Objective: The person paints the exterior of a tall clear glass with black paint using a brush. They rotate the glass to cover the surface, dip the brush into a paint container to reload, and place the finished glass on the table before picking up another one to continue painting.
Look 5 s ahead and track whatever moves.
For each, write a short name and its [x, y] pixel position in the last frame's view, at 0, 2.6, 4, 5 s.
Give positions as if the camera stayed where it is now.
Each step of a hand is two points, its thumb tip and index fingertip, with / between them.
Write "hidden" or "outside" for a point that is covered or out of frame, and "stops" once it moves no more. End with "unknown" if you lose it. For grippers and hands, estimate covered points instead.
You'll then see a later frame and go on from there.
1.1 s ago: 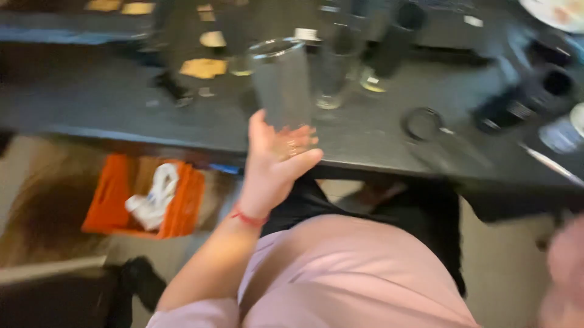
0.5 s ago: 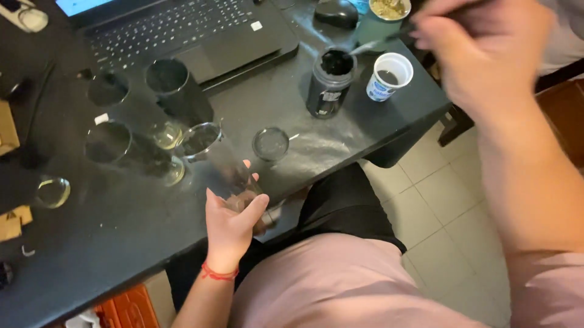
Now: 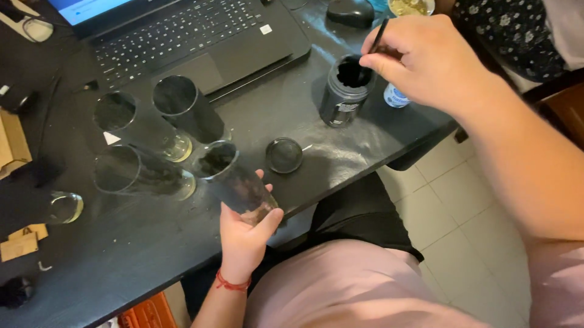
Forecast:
tall clear drinking glass: [238, 185] [291, 122] stops
black-handled paintbrush: [376, 42] [491, 126] [556, 178] [543, 138]
jar of black paint: [346, 92] [346, 92] [402, 125] [405, 128]
left hand: [277, 210]/[250, 176] [345, 189]/[323, 164] [388, 119]/[403, 107] [387, 123]/[410, 114]
right hand: [363, 61]/[367, 58] [533, 136]/[514, 127] [528, 173]/[537, 166] [518, 134]/[520, 135]

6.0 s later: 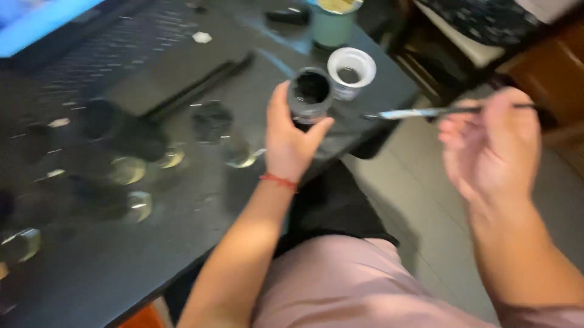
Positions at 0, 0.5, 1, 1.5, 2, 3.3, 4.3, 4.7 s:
tall clear drinking glass: [226, 135] [226, 135] [226, 132] [216, 155] [219, 162] [225, 161] [229, 165] [234, 165]
black-handled paintbrush: [449, 111] [443, 122] [457, 142] [353, 167] [283, 154] [296, 201] [317, 217] [325, 189]
left hand: [329, 120]/[285, 84] [256, 185]/[227, 176] [257, 159]/[226, 136] [234, 183]/[243, 176] [244, 203]/[244, 184] [248, 203]/[249, 186] [250, 213]/[258, 196] [256, 213]/[261, 187]
right hand: [496, 98]/[487, 115] [476, 130]/[469, 128] [492, 148]/[482, 138] [377, 176]/[370, 160] [296, 159]/[292, 150] [303, 211]/[298, 204] [314, 219]/[308, 215] [311, 192]/[309, 188]

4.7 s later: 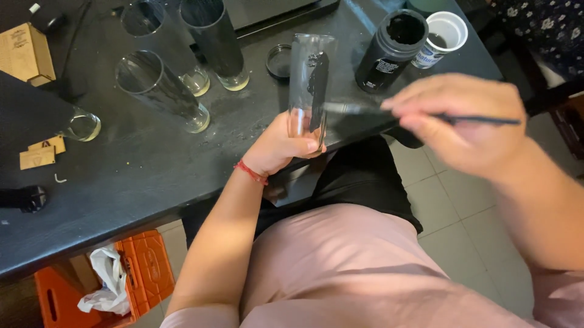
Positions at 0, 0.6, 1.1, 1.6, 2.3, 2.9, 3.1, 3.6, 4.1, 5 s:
black-handled paintbrush: [420, 114] [430, 88] [434, 87] [450, 74] [412, 140] [437, 141] [399, 157] [454, 126] [435, 92] [374, 130]
left hand: [317, 146]/[325, 126] [322, 147]/[313, 137] [322, 147]/[319, 135] [314, 153]/[324, 135] [306, 145]/[321, 131] [319, 159]/[332, 111] [322, 154]/[324, 119] [315, 150]/[323, 124] [306, 140]/[322, 123] [289, 145]/[324, 131]
right hand: [404, 114]/[401, 113] [414, 86]/[412, 84] [412, 91]/[409, 89] [433, 73]/[430, 73] [401, 139]/[395, 135] [420, 138]/[414, 138] [389, 151]/[387, 153] [445, 123]/[437, 119] [433, 92]/[428, 90] [372, 141]/[372, 136]

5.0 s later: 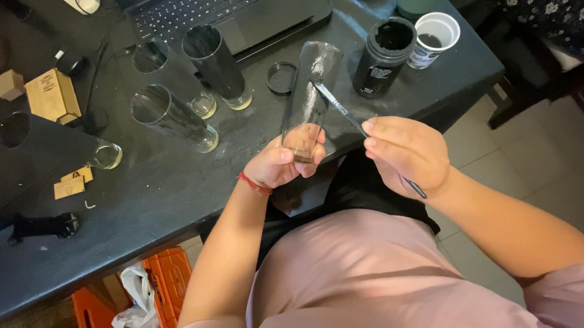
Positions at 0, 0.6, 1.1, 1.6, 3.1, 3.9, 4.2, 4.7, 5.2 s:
tall clear drinking glass: [310, 102] [314, 107] [314, 107] [317, 108] [325, 121] [328, 115] [329, 115] stops
black-handled paintbrush: [368, 137] [422, 132] [411, 155] [436, 131] [513, 63] [489, 123] [471, 88] [475, 101] [425, 150]
left hand: [291, 158]/[324, 141] [294, 165]/[323, 148] [296, 166]/[324, 148] [306, 167]/[322, 152] [300, 173]/[293, 172] [319, 171]/[312, 159] [325, 170]/[318, 154] [324, 171]/[311, 153] [330, 166]/[316, 150]
right hand: [367, 147]/[366, 143] [416, 135]/[410, 131] [397, 162]/[395, 159] [414, 133]/[412, 131] [494, 56]/[487, 60] [465, 117]/[456, 122] [456, 80]/[453, 91] [458, 94]/[468, 99] [400, 157]/[418, 156]

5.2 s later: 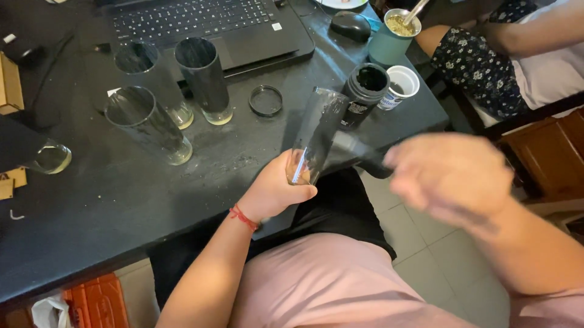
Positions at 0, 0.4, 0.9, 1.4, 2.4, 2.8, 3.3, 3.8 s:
black-handled paintbrush: [411, 178] [413, 135] [411, 125] [407, 159] [379, 149] [398, 120] [437, 98] [440, 81]
left hand: [311, 188]/[298, 172] [316, 184]/[308, 168] [320, 180]/[304, 168] [318, 182]/[307, 168] [317, 183]/[307, 164] [322, 187]/[307, 169] [319, 191]/[308, 174] [318, 193]/[305, 178]
right hand: [390, 182]/[403, 182] [394, 137]/[401, 149] [388, 120]/[388, 130] [382, 150]/[386, 154] [357, 151]/[381, 160] [381, 114]/[388, 121] [421, 96]/[427, 99] [437, 83]/[437, 78]

